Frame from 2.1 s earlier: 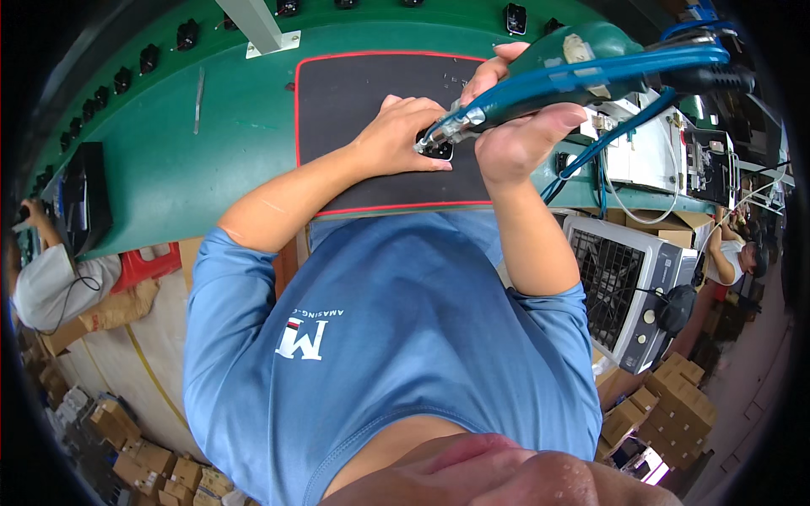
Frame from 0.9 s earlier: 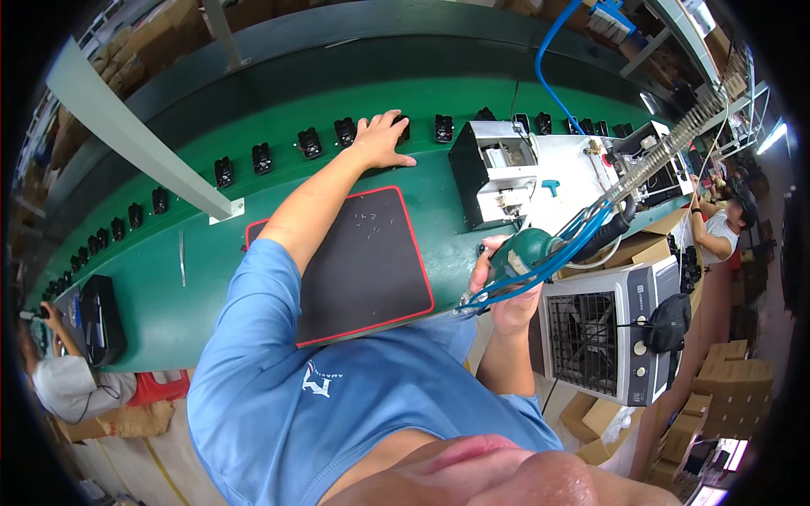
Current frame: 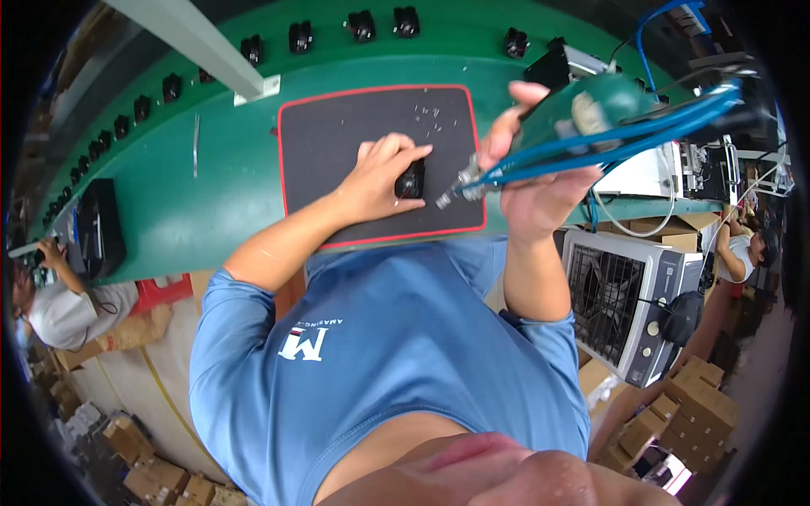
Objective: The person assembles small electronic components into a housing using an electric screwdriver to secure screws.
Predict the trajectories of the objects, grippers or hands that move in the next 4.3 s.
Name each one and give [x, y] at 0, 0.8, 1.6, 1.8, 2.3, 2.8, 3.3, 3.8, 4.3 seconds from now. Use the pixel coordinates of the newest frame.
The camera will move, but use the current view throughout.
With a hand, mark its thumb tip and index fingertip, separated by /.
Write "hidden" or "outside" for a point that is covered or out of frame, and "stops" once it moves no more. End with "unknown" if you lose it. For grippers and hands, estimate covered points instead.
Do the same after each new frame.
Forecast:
green electric screwdriver with blue hoses: [576, 124] [538, 121] [576, 111] [514, 98] [514, 106] [548, 84] [596, 177] [590, 198] [586, 189]
small black housing: [410, 177] [407, 178] [409, 178] [408, 183] [408, 185] [408, 181] [439, 37] [406, 28] [406, 28]
small black housing: [515, 43] [515, 43] [515, 43] [515, 43] [515, 43] [515, 43] [515, 43] [482, 40] [445, 101]
left hand: [414, 206]/[432, 149] [423, 209]/[434, 150] [424, 209]/[433, 148] [426, 210]/[431, 151] [427, 211]/[429, 153] [424, 208]/[429, 153] [440, 60]/[442, 21] [472, 62]/[481, 26] [446, 135]/[452, 79]
right hand: [605, 184]/[512, 86] [579, 184]/[482, 83] [664, 212]/[527, 59] [566, 163]/[452, 69] [561, 167]/[458, 72] [609, 157]/[487, 49] [616, 228]/[550, 143] [599, 238]/[555, 169] [599, 226]/[549, 153]

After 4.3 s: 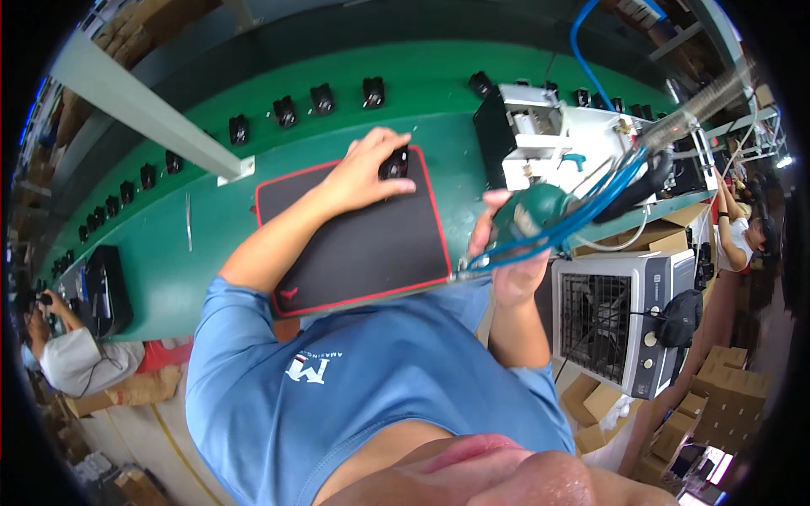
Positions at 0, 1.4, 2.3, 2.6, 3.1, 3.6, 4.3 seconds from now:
green electric screwdriver with blue hoses: [532, 221] [485, 122] [419, 152] [410, 134] [534, 206] [550, 225] [530, 222]
small black housing: [395, 162] [367, 232] [374, 234] [378, 228] [404, 118] [384, 88] [384, 88]
small black housing: [481, 85] [481, 85] [481, 85] [481, 85] [481, 85] [481, 85] [386, 187]
left hand: [408, 191]/[406, 136] [405, 249]/[397, 198] [405, 253]/[396, 204] [403, 249]/[393, 202] [415, 140]/[405, 96] [444, 103]/[434, 60] [400, 214]/[393, 160]
right hand: [546, 257]/[494, 194] [536, 198]/[411, 99] [431, 199]/[381, 136] [451, 180]/[381, 119] [556, 260]/[489, 177] [561, 264]/[515, 204] [542, 261]/[489, 198]

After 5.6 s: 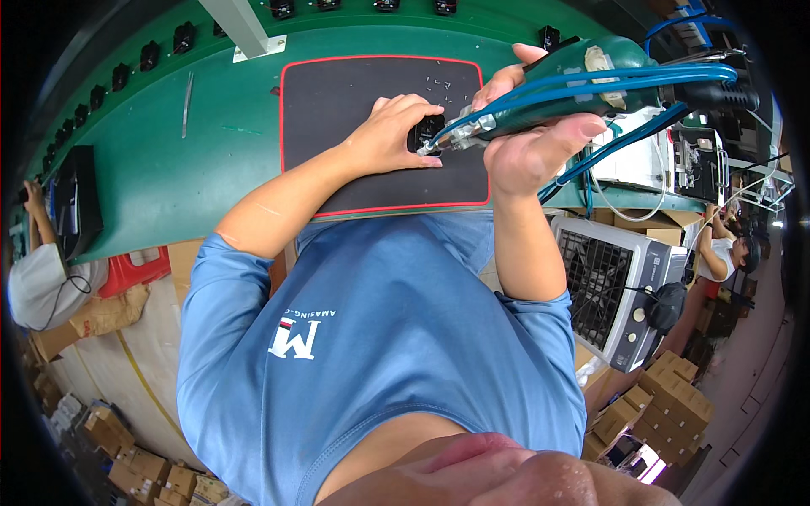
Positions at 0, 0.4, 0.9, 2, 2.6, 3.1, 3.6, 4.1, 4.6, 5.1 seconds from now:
green electric screwdriver with blue hoses: [576, 83] [560, 68] [559, 63] [565, 53] [628, 56] [649, 56] [659, 63] [650, 59] [635, 47] [645, 49]
left hand: [434, 167]/[441, 113] [434, 166]/[440, 113] [434, 167]/[445, 114] [437, 167]/[443, 114] [434, 160]/[440, 105] [481, 167]/[524, 55] [574, 129]/[581, 88] [567, 116]/[579, 65] [559, 107]/[573, 59] [560, 111]/[574, 64]
right hand: [606, 136]/[514, 49] [610, 136]/[508, 45] [611, 130]/[499, 30] [611, 110]/[502, 23] [707, 117]/outside [712, 120]/[629, 9] [495, 125]/[516, 123] [501, 117]/[521, 113] [505, 119]/[521, 110] [502, 118]/[511, 115]

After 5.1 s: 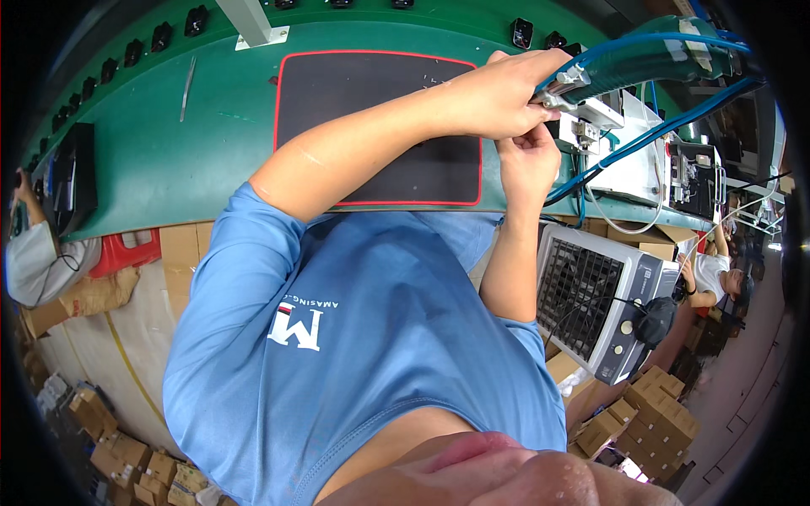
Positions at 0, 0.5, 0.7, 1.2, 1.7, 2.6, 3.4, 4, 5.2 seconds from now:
green electric screwdriver with blue hoses: [645, 58] [648, 69] [638, 43] [643, 57] [636, 70] [633, 93] [579, 100] [578, 83] [592, 188]
small black housing: [418, 133] [418, 133] [418, 133] [418, 133] [415, 133] [416, 142] [416, 142] [414, 138] outside
small black housing: [521, 33] [521, 33] [521, 33] [521, 33] [521, 33] [521, 33] [521, 33] [521, 33] [490, 19]
left hand: [555, 115]/[572, 69] [551, 115]/[567, 61] [544, 102]/[554, 51] [406, 168]/[441, 85] [418, 166]/[430, 110] [423, 178]/[432, 121] [425, 176]/[434, 122] [424, 174]/[429, 119] [478, 42]/[485, 6]
right hand: [497, 120]/[507, 118] [478, 122]/[491, 115] [458, 95]/[469, 86] [552, 146]/[552, 144] [699, 99]/[609, 9] [728, 158]/outside [631, 179]/[508, 36] [637, 135]/[515, 14] [625, 238]/[577, 156]

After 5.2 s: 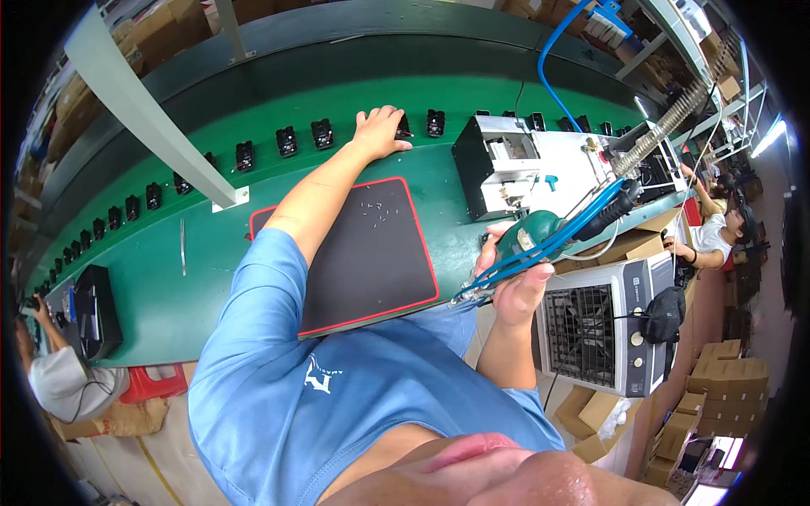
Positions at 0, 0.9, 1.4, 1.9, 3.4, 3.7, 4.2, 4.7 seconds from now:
green electric screwdriver with blue hoses: [532, 240] [481, 149] [485, 170] [470, 176] [471, 141] [442, 160] [448, 164] [444, 170]
small black housing: [402, 126] [360, 255] stops
left hand: [407, 148]/[401, 110] [378, 276]/[374, 228] stops
right hand: [556, 276]/[497, 224] [508, 195]/[392, 133] [513, 228]/[387, 157] [483, 218]/[387, 162] [502, 181]/[371, 138] [445, 210]/[361, 163] [452, 213]/[361, 165] [452, 218]/[362, 175]

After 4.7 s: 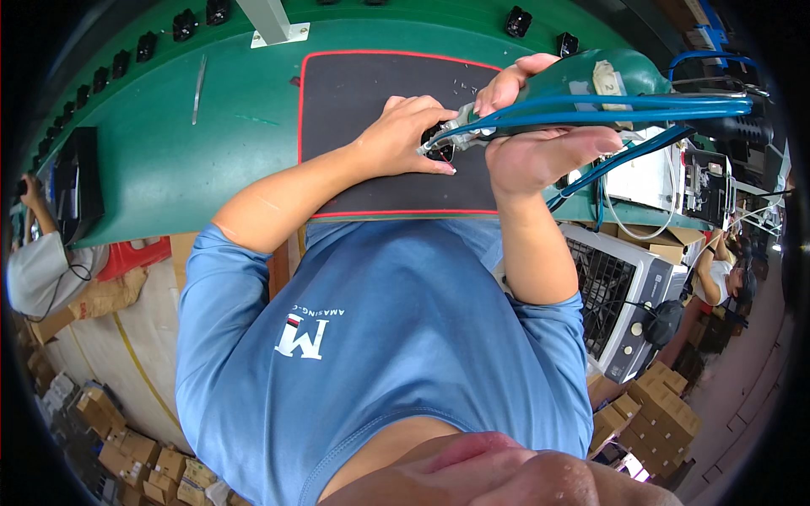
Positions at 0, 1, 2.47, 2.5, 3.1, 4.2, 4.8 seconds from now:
green electric screwdriver with blue hoses: [582, 94] [643, 183] [612, 135] [614, 135] [619, 119] [602, 105] [593, 97]
small black housing: [518, 22] [518, 22] [446, 148] stops
left hand: [446, 173]/[458, 119] [451, 22]/outside [451, 184]/[464, 123] [451, 184]/[465, 123] [452, 183]/[464, 122] [450, 190]/[464, 126] [449, 190]/[463, 125]
right hand: [627, 165]/[517, 55] [655, 229]/[611, 149] [662, 214]/[576, 73] [663, 213]/[578, 73] [667, 204]/[577, 68] [678, 194]/[566, 47] [648, 190]/[543, 55]

